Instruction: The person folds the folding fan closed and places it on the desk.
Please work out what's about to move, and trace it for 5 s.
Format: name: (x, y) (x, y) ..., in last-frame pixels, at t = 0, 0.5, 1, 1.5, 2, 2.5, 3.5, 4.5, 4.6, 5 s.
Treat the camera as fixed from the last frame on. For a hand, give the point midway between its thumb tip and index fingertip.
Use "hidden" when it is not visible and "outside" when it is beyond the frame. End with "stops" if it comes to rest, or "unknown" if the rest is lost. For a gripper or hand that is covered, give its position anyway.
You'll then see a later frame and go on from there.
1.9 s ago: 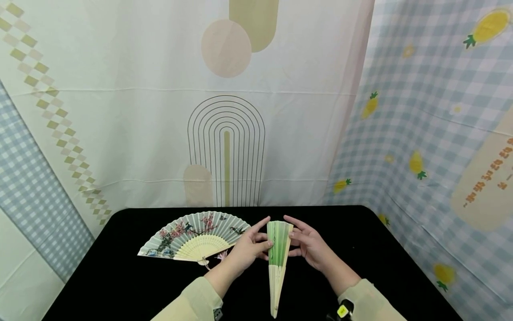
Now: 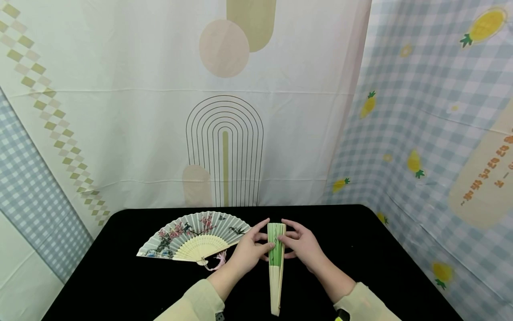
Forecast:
green folding fan: (276, 267) (276, 267) (277, 268) (274, 258) (272, 254) (272, 253) (278, 255) (284, 260) stops
left hand: (274, 230) (274, 231) (275, 231) (267, 223) (263, 219) (262, 219) (269, 222) (274, 234) (274, 236) (275, 240)
right hand: (281, 227) (281, 228) (282, 229) (282, 236) (278, 251) (278, 261) (284, 261) (289, 264) stops

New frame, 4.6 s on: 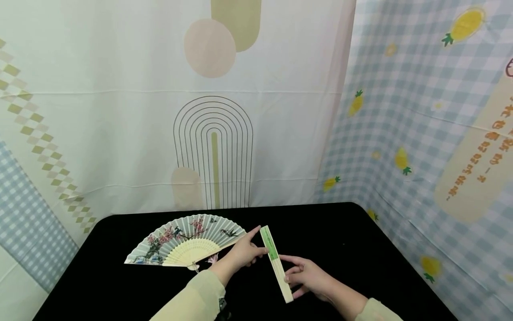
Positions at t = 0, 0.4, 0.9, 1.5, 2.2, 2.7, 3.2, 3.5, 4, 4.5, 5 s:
left hand: (266, 237) (267, 241) (268, 243) (268, 243) (268, 243) (268, 243) (267, 243) (265, 243) (263, 241) (257, 242) (244, 243)
right hand: (282, 266) (283, 268) (283, 270) (282, 268) (282, 272) (282, 272) (282, 271) (283, 270) (286, 261) (282, 254) (274, 249)

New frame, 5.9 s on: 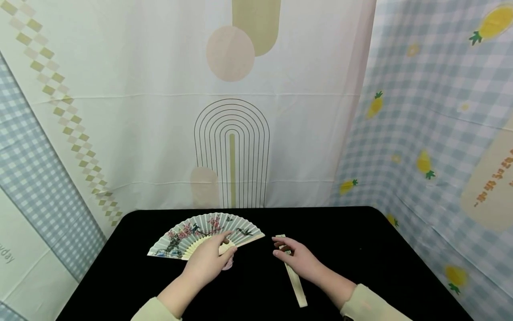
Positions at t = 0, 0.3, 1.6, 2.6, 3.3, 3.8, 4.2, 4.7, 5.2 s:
right hand: (274, 244) (269, 243) (266, 240) (264, 236) (259, 232) stops

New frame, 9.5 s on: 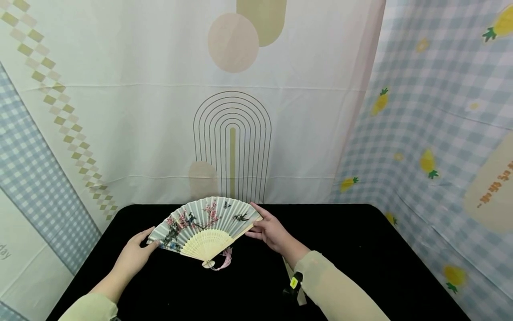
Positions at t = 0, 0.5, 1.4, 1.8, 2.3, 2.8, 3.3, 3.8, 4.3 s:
floral folding fan with pink tassel: (207, 228) (212, 226) (225, 223) (232, 223) (237, 224) (240, 226) (239, 229) (241, 232) (242, 235)
left hand: (159, 233) (162, 228) (173, 219) (180, 217) (187, 216) (190, 217) (192, 216) (196, 217) (203, 217)
right hand: (254, 211) (260, 211) (276, 210) (282, 212) (287, 213) (289, 213) (289, 213) (287, 215) (285, 217)

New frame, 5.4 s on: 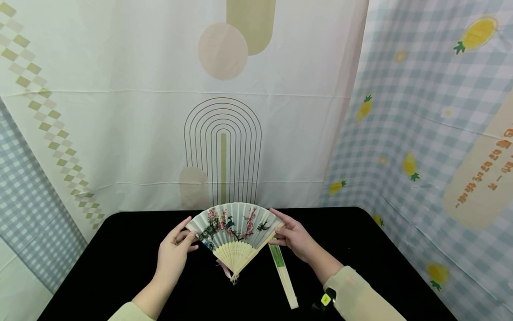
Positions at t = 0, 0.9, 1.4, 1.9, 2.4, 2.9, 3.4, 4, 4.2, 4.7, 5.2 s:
left hand: (195, 222) (196, 221) (195, 220) (194, 219) (192, 219) (194, 218) (199, 218) (203, 219) (204, 219) stops
right hand: (274, 217) (274, 217) (275, 216) (278, 213) (281, 211) (282, 212) (282, 211) (282, 212) (282, 213) (280, 214) (276, 214)

